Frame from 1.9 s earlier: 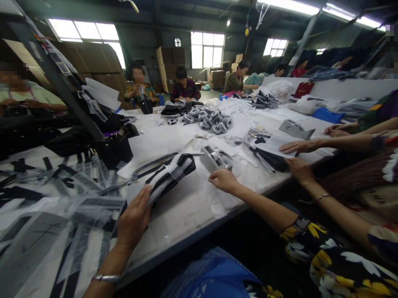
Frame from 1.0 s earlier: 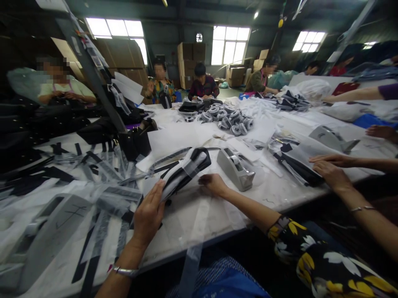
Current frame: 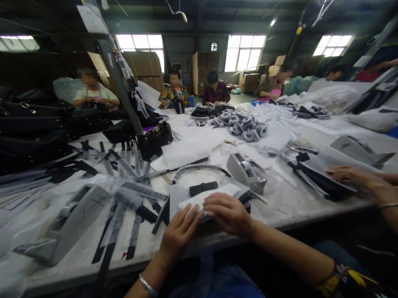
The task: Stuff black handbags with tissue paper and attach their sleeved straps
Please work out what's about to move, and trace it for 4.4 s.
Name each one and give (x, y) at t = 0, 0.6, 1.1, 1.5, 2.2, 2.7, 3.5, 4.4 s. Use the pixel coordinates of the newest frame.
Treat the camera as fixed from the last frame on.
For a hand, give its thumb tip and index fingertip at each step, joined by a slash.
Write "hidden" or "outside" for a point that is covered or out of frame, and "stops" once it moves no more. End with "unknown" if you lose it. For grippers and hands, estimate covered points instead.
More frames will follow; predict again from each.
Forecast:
black handbag wrapped in white tissue: (208, 201) (203, 207) (206, 208) (210, 206) (212, 207) (212, 208) (215, 208) (216, 206)
long white tissue strip: (206, 265) (189, 180) (186, 174) (196, 221) (199, 235) (200, 241) (203, 255) (206, 260)
left hand: (193, 222)/(203, 214) (198, 235)/(211, 229) (201, 235)/(213, 227) (201, 237)/(210, 229) (192, 231)/(197, 221) (196, 238)/(204, 225) (199, 238)/(205, 225) (196, 233)/(203, 223)
right hand: (210, 214)/(202, 209) (189, 175)/(190, 174) (187, 182)/(185, 181) (203, 223)/(193, 225) (206, 236)/(199, 239) (217, 251)/(202, 246) (203, 235)/(201, 227) (209, 267)/(202, 263)

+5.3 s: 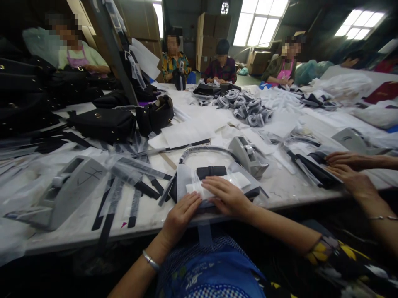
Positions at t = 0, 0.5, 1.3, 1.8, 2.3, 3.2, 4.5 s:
long white tissue strip: (205, 228) (204, 245) (197, 191) (198, 186) (196, 185) (198, 186) (194, 191)
piece of clear tape: hidden hidden hidden hidden hidden (270, 175) (196, 188)
left hand: (194, 209)/(202, 201) (195, 209)/(203, 201) (193, 210)/(198, 200) (198, 208)/(203, 192) (199, 208)/(204, 192) (201, 208)/(204, 192) (198, 208)/(201, 194)
right hand: (209, 201)/(200, 189) (203, 241)/(196, 240) (196, 189)/(197, 188) (193, 181)/(196, 169) (255, 153)/(256, 160) (273, 173)/(270, 178) (196, 188)/(197, 183)

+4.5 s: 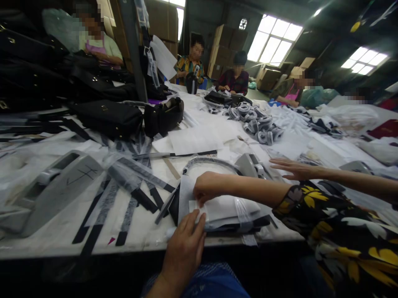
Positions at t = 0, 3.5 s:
black handbag wrapped in white tissue: (218, 209) (228, 184)
left hand: (200, 231)/(206, 215) (185, 162)/(175, 155)
right hand: (200, 206)/(201, 200) (270, 157)/(265, 153)

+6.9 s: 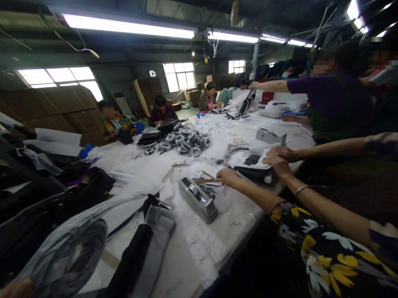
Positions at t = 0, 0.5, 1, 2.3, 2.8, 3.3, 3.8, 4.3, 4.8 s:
black handbag wrapped in white tissue: hidden hidden (134, 269) outside outside outside outside outside outside
coiled strap in translucent sleeve: hidden hidden (79, 258) (62, 275) (65, 275) (70, 286) (63, 278) outside (62, 276)
brown and white cardboard strip: (208, 180) (202, 180) (195, 170) (188, 236) (167, 234) (93, 271) (60, 290) outside outside
white-faced cardboard strip: hidden hidden (194, 174) (181, 265) outside stops
right hand: (216, 181)/(218, 178) (207, 182)/(208, 178) (201, 175)/(203, 177) (204, 238)/(197, 238) (182, 239)/(180, 240) (77, 297)/(86, 284) (50, 297)/(68, 282) (84, 293)/(77, 293) outside/(60, 285)

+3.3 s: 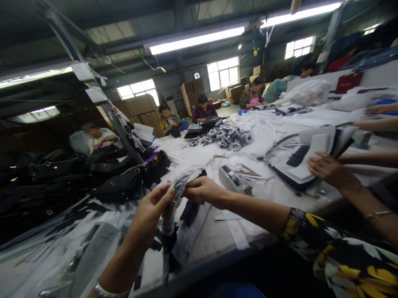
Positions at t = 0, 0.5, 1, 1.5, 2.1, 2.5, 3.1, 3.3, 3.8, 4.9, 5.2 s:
black handbag wrapped in white tissue: (190, 222) (187, 223) (184, 228) (182, 230) (189, 226) (188, 232) (192, 219) (192, 220) (193, 220) (185, 229) (191, 221)
coiled strap in translucent sleeve: (176, 190) (174, 185) (173, 191) (175, 182) (178, 181) (181, 182) (173, 185) (172, 185) (175, 186) (178, 185) (185, 187)
brown and white cardboard strip: (183, 189) (174, 189) (173, 191) (170, 190) (174, 191) (175, 191) (173, 191) (172, 191) (173, 193) (177, 193) (181, 197)
piece of clear tape: hidden hidden hidden hidden hidden hidden hidden (239, 174) (252, 198) (180, 194) (183, 199)
left hand: (174, 189)/(175, 183) (175, 189)/(171, 180) (173, 188)/(166, 176) (172, 193)/(170, 183) (173, 204)/(174, 184) (177, 202)/(169, 186) (176, 191)/(166, 184) (174, 190)/(165, 184) (174, 192)/(166, 185) (180, 197)/(172, 187) (182, 196)/(176, 188)
right hand: (181, 194)/(179, 195) (176, 186)/(174, 190) (188, 188)/(182, 191) (176, 190)/(173, 188) (175, 188)/(179, 194) (180, 195)/(176, 192) (237, 179)/(242, 185) (238, 175)/(239, 182) (248, 196)/(252, 201) (181, 196)/(192, 204) (186, 201)/(188, 201)

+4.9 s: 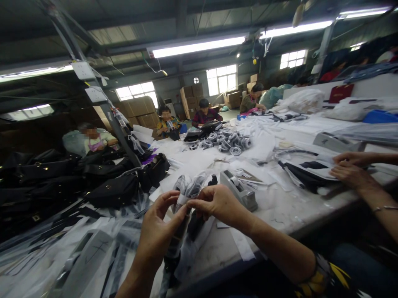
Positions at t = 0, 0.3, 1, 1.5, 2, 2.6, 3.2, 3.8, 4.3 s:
black handbag wrapped in white tissue: (190, 240) (195, 231) (194, 233) (197, 230) (202, 231) (207, 224) stops
coiled strap in translucent sleeve: (185, 192) (192, 194) (193, 193) (182, 185) (205, 200) stops
brown and white cardboard strip: (183, 200) (187, 205) (190, 201) (183, 188) (203, 191) (203, 191) (203, 191) (203, 191) hidden
brown hang tag with string: hidden hidden hidden hidden (193, 189) (192, 185) (179, 163) (188, 179) (206, 192)
left hand: (187, 205)/(177, 194) (190, 204)/(181, 195) (193, 207)/(182, 195) (161, 223)/(162, 215) (186, 194)/(185, 194) (191, 179)/(191, 179) (176, 143)/(178, 138) (200, 153)/(193, 157) (203, 137)/(205, 144)
right hand: (188, 203)/(198, 212) (192, 209)/(193, 209) (193, 202)/(191, 189) (186, 178)/(183, 171) (216, 192)/(216, 182) (228, 191)/(224, 181) (186, 162)/(184, 144) (201, 141)/(198, 143) (213, 137)/(199, 126)

